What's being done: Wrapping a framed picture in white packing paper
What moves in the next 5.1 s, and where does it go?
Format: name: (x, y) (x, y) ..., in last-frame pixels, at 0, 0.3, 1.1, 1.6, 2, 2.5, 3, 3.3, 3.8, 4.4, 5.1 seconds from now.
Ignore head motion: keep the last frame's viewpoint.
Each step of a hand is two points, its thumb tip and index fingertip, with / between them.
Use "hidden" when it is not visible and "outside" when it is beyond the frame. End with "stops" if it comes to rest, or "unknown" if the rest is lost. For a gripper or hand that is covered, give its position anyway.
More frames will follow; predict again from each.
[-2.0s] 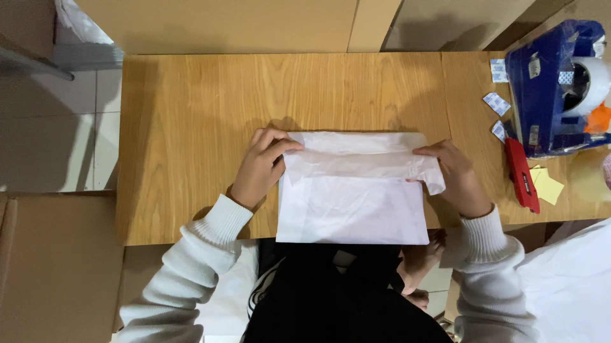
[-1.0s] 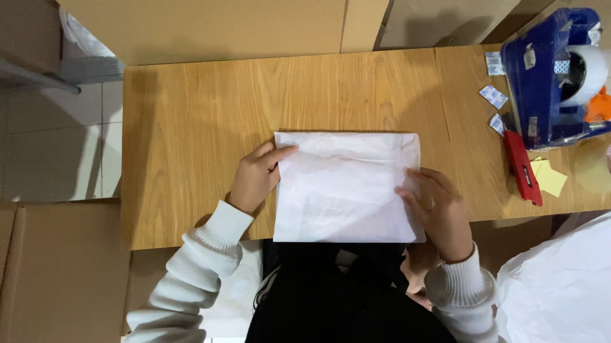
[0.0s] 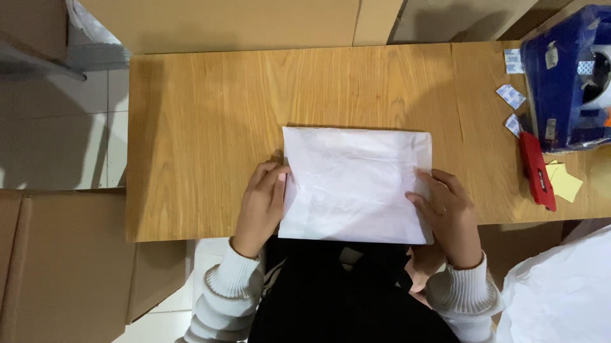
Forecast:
picture wrapped in white paper: (357, 185) (355, 185) (356, 183) (356, 183) (357, 184) (355, 185) (356, 184) (350, 182) (352, 178) (346, 151) (351, 151)
left hand: (280, 173)/(292, 172) (291, 172)/(287, 174) (315, 209)/(299, 177) (319, 208)/(299, 179) (317, 206)/(297, 188) (359, 207)/(352, 162) (364, 215)/(354, 167) (365, 214)/(354, 167) (364, 208)/(353, 162) (351, 177)/(347, 158) (352, 178)/(348, 161)
right hand: (408, 193)/(419, 172) (407, 192)/(418, 171) (394, 208)/(414, 176) (393, 202)/(414, 179) (393, 207)/(419, 185) (391, 212)/(419, 190) (417, 204)/(444, 182) (378, 171)/(407, 137) (383, 206)/(418, 170) (383, 170)/(405, 159) outside

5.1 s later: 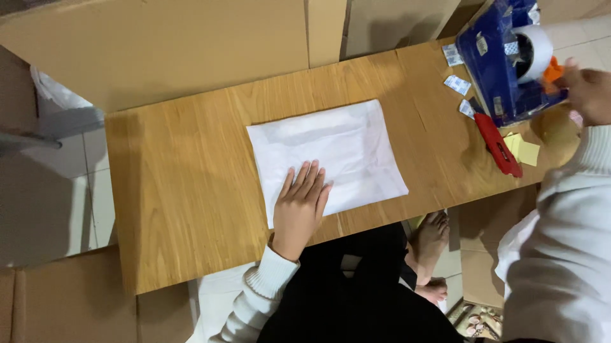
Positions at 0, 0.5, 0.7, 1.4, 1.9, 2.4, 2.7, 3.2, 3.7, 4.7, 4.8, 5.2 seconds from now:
piece of clear tape: hidden hidden hidden (553, 107) (546, 101) (549, 99) (540, 115) (444, 141) (344, 169) (341, 168) (344, 163) (329, 164)
left hand: (331, 186)/(324, 171) (331, 185)/(324, 171) (331, 185)/(325, 170) (331, 184)/(327, 168) (331, 184)/(326, 168) (331, 184)/(326, 169) (331, 184)/(326, 170) (329, 184)/(325, 170) (327, 186)/(322, 171) (321, 186)/(320, 169) (316, 186)/(318, 163) (310, 184)/(308, 161)
right hand: (567, 53)/(555, 78) (557, 69)/(540, 90) (566, 77)/(562, 96) (562, 107)/(557, 120) (553, 100)/(545, 120) (554, 101)/(541, 103) (539, 121)/(542, 129) (512, 134)/(514, 137) (350, 182)/(352, 174) (353, 188)/(349, 156) (352, 180)/(353, 157) (334, 180)/(334, 175)

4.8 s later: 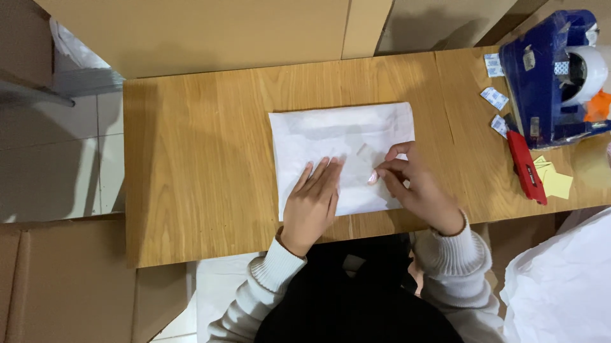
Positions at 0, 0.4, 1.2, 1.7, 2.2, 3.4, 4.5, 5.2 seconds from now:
picture wrapped in white paper: (344, 161) (348, 158) (346, 158) (346, 158) (348, 158) (350, 157) (350, 168) (278, 204)
piece of clear tape: (368, 163) (352, 162) (343, 168) (344, 174) (345, 178) hidden hidden hidden
left hand: (337, 183)/(343, 160) (331, 181)/(333, 157) (333, 179)/(334, 172) (332, 180)/(339, 164) (333, 180)/(342, 165) (335, 183)/(343, 165) (303, 182)/(282, 151) (239, 258)/(209, 228)
right hand: (373, 181)/(378, 158) (355, 180)/(356, 174) (354, 175)/(345, 172) (355, 179)/(345, 175) (367, 178)/(369, 164) (340, 201)/(346, 170) (421, 183)/(432, 167) (353, 198)/(353, 173)

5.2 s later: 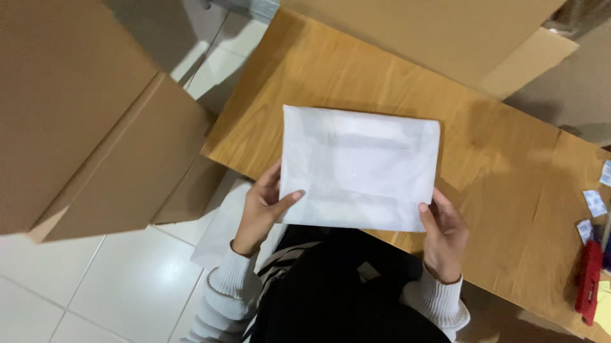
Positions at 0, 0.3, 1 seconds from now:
picture wrapped in white paper: (359, 170) (284, 185) (186, 246)
left hand: (300, 194)/(288, 156) (246, 240)/(235, 203) (174, 291)/(170, 282)
right hand: (421, 205)/(431, 185) (384, 196)/(384, 163) (232, 212)/(234, 185)

